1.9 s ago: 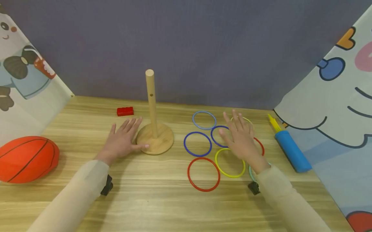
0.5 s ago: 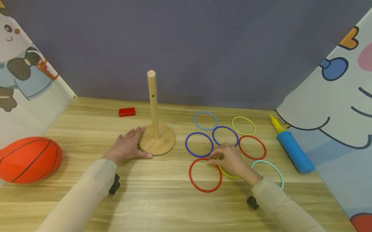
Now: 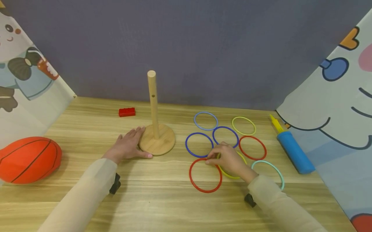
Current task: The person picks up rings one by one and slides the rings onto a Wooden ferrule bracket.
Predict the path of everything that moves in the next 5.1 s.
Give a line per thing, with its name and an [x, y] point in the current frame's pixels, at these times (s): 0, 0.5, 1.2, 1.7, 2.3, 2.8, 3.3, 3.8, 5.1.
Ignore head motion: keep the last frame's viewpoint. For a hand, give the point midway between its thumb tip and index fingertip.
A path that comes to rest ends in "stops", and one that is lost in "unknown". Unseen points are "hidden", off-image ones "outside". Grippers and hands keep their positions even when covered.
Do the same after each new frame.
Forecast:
red plastic ring: [206, 175] [205, 178] [203, 175] [200, 166] [188, 124] [173, 94] [163, 84] [163, 106] [158, 138]
right hand: [208, 163] [207, 164] [206, 160] [205, 149] [196, 104] [184, 73] [175, 67] [173, 93] [167, 126]

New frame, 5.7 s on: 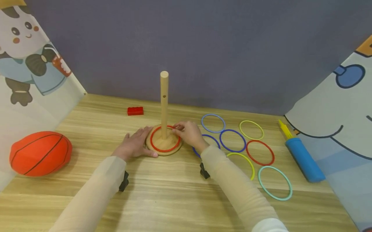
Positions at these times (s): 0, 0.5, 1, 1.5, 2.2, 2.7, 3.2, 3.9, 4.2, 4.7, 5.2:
right hand: [173, 130] [174, 130] [185, 131] [204, 135] [250, 147] [275, 158] [282, 166] [280, 171] stops

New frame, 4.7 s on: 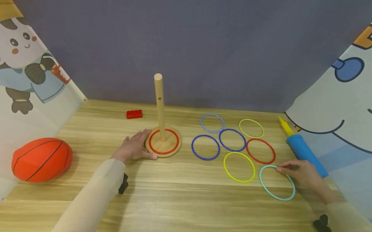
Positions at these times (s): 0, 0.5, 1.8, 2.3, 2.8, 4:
turquoise plastic ring: [277, 183] [277, 182] [272, 164] [259, 152] [243, 139] [178, 86]
right hand: [282, 170] [282, 168] [282, 150] [269, 137] [252, 123] [192, 65]

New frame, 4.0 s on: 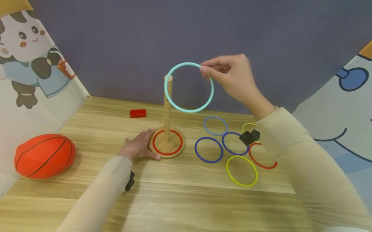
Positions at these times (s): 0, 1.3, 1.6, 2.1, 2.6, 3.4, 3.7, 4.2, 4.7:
turquoise plastic ring: [189, 88] [171, 119] [169, 132] [168, 141] stops
right hand: [203, 68] [181, 106] [179, 120] [177, 130] [176, 130] [192, 125] [201, 127] [222, 136] [234, 143]

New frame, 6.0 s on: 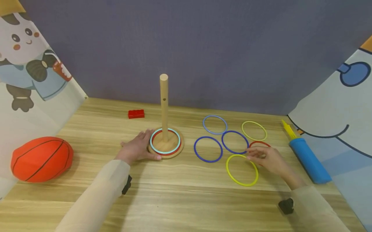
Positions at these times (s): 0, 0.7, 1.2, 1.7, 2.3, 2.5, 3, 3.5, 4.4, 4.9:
yellow plastic ring: [242, 170] [242, 170] [242, 171] [242, 168] [239, 157] [237, 150] [227, 135] [213, 110] [174, 87] [169, 111]
right hand: [249, 156] [247, 159] [247, 159] [247, 154] [247, 144] [246, 137] [236, 118] [224, 91] [188, 70] [181, 99]

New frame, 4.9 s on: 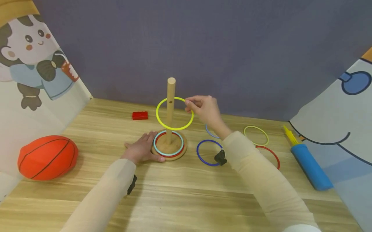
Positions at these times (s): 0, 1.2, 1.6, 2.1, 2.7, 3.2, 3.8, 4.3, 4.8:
yellow plastic ring: [175, 113] [171, 140] [170, 143] stops
right hand: [186, 101] [179, 128] [179, 130] [185, 130] [203, 133] [213, 136] [211, 141] [211, 142] [215, 141]

